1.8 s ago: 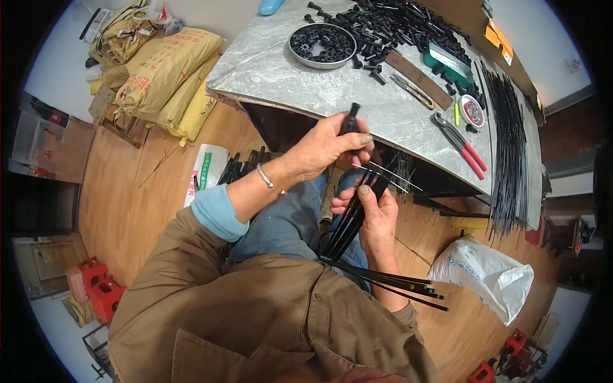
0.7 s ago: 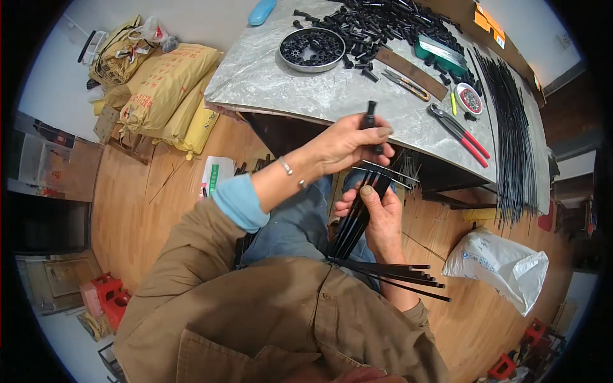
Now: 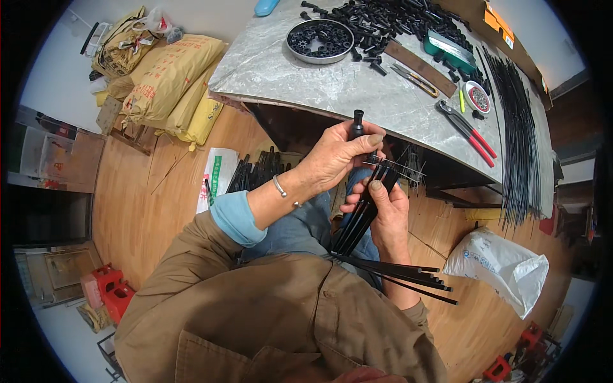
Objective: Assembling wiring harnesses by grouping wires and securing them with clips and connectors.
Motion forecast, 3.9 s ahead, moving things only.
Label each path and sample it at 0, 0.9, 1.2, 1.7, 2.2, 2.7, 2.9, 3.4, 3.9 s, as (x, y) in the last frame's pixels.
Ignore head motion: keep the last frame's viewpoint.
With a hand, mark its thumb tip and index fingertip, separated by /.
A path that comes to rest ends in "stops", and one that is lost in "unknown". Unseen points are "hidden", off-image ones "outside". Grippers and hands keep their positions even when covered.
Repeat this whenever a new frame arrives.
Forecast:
black plastic tubular connector: (357, 128) (359, 125) (350, 123) (349, 144) (345, 145) (342, 150) (344, 153) (349, 158) (347, 158)
left hand: (377, 138)/(381, 134) (381, 141)/(379, 139) (373, 138)/(375, 135) (368, 161)/(366, 149) (361, 160)/(366, 151) (361, 162)/(367, 155) (362, 166)/(367, 158) (364, 173)/(371, 165) (362, 170)/(369, 165)
right hand: (375, 180)/(364, 179) (373, 176)/(364, 176) (372, 176)/(366, 176) (363, 178)/(360, 172) (363, 178)/(353, 178) (362, 182)/(352, 182) (364, 185)/(352, 185) (366, 191)/(353, 189) (362, 190)/(350, 193)

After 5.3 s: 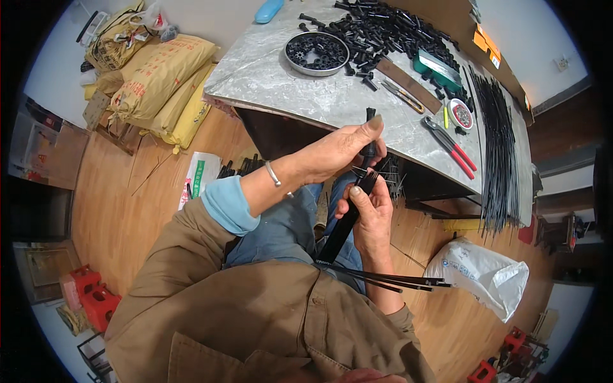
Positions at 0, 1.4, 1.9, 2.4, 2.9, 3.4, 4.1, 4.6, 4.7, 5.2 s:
black plastic tubular connector: (370, 139) (375, 146) (369, 149) (370, 150) (369, 149) (368, 148) (370, 152) (381, 166) (380, 165) (381, 155)
left hand: (376, 119)/(381, 152) (380, 147)/(388, 138) (377, 144)/(381, 148) (376, 142)/(381, 146) (366, 143)/(368, 144) (355, 165)/(351, 167) (365, 182)/(370, 162) (369, 193)/(375, 178) (369, 194)/(375, 179) (361, 179)/(371, 154)
right hand: (354, 188)/(359, 170) (360, 183)/(362, 181) (359, 181)/(358, 179) (358, 181)/(358, 177) (360, 180)/(357, 175) (358, 180)/(357, 175) (358, 186)/(357, 184) (365, 195)/(352, 191) (369, 201)/(352, 192) (366, 188)/(357, 174)

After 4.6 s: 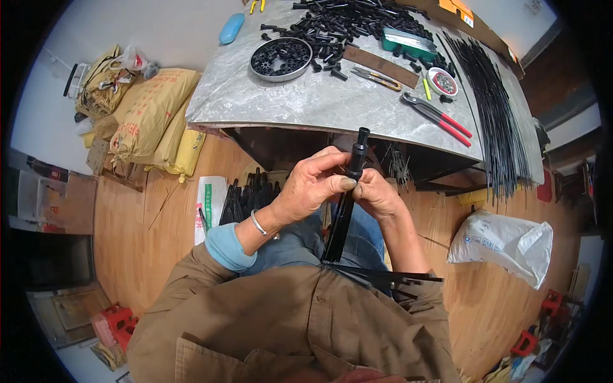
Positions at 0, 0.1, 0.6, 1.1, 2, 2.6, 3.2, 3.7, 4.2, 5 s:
bundle of thin black rods threaded with wire: (341, 220) (341, 220) (343, 214) (332, 205) (330, 207) (330, 208) (332, 207) (331, 206) (324, 193) (331, 194)
black plastic tubular connector: (359, 153) (358, 153) (356, 142) (350, 131) (342, 138) (340, 140) (347, 141) (351, 143) (338, 122) (349, 126)
left hand: (350, 184)/(356, 166) (350, 184)/(356, 167) (340, 171)/(346, 143) (345, 157)/(336, 134) (339, 167)/(337, 150) (342, 166)/(345, 150) (342, 164)/(344, 150) (342, 158)/(354, 157) (332, 133)/(346, 145) (343, 141)/(352, 152)
right hand: (349, 186)/(339, 185) (353, 192)/(337, 186) (348, 179)/(339, 167) (341, 161)/(343, 145) (334, 174)/(340, 177) (332, 177)/(340, 184) (340, 177)/(342, 181) (339, 179)/(343, 173) (329, 155)/(336, 138) (364, 152)/(358, 159)

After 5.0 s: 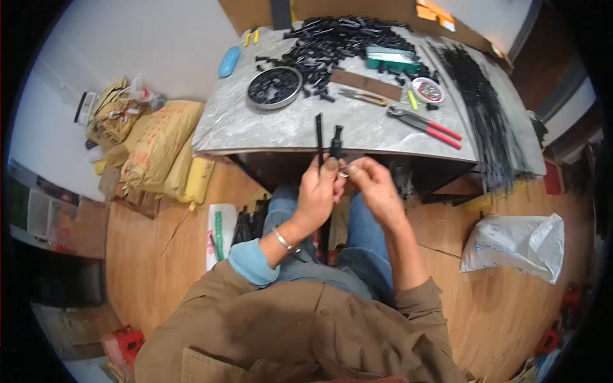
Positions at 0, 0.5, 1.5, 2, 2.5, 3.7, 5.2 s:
black plastic tubular connector: (336, 145) (338, 151) (337, 145) (345, 153) (343, 159) (344, 157) (335, 149)
red-handled pincers: (425, 125) (421, 125) (380, 188) (380, 231) (380, 236) (368, 233) (379, 204)
left hand: (331, 158)/(342, 168) (338, 171)/(350, 173) (338, 163)/(346, 169) (335, 169)/(348, 184) (335, 174)/(349, 189) (330, 171)/(350, 192) (345, 164)/(346, 179)
right hand: (353, 167)/(349, 175) (426, 134)/(436, 130) (401, 204)/(403, 199) (388, 236)/(385, 235) (383, 248)/(380, 253) (360, 243)/(368, 261) (393, 218)/(396, 206)

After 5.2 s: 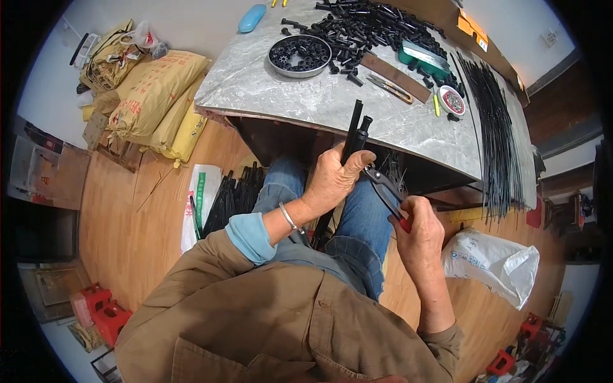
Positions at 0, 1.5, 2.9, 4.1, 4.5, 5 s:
bundle of thin black rods threaded with wire: (334, 193) (335, 201) (337, 202) (337, 189) (336, 173) (339, 167)
black plastic tubular connector: (361, 135) (360, 145) (367, 153) (365, 134) (354, 120) (358, 124)
red-handled pincers: (391, 200) (395, 207) (382, 236) (385, 205) (456, 93) (453, 91)
left hand: (371, 154)/(363, 168) (374, 171)/(363, 176) (356, 159)/(366, 183) (358, 138)/(365, 169) (352, 124)/(359, 146) (356, 126)/(363, 149)
right hand: (401, 218)/(409, 207) (399, 236)/(400, 222) (390, 244)/(368, 254) (387, 221)/(393, 224) (461, 106)/(465, 104) (454, 97)/(460, 98)

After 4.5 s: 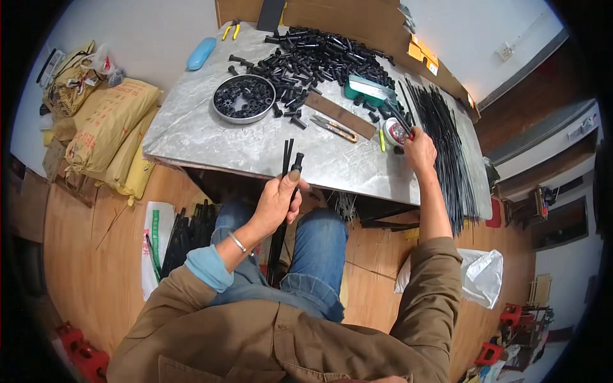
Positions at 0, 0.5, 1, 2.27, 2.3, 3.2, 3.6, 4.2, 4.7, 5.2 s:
bundle of thin black rods threaded with wire: (283, 220) (285, 214) (280, 223) (269, 237) (269, 236) (269, 236) (270, 237) (269, 237) (266, 238) (271, 243)
black plastic tubular connector: (297, 167) (302, 169) (295, 176) (286, 187) (286, 187) (286, 184) (286, 186) (290, 191) (286, 185) (294, 191)
red-handled pincers: (403, 124) (400, 120) (405, 141) (322, 209) (322, 209) (324, 207) (325, 211) (325, 202) (323, 261) (330, 261)
left hand: (295, 172)/(304, 191) (299, 173)/(308, 193) (291, 181)/(305, 197) (277, 201)/(298, 201) (277, 201)/(298, 201) (280, 202)/(297, 200) (280, 202)/(298, 203) (281, 204)/(306, 217) (270, 191)/(299, 217) (282, 200)/(300, 224)
right hand: (408, 136)/(412, 133) (401, 127)/(407, 126) (388, 140)/(387, 151) (297, 213)/(293, 216) (296, 213)/(293, 216) (298, 211)/(295, 217) (297, 213)/(294, 217) (300, 213)/(299, 208) (313, 275)/(305, 261) (318, 273)/(330, 282)

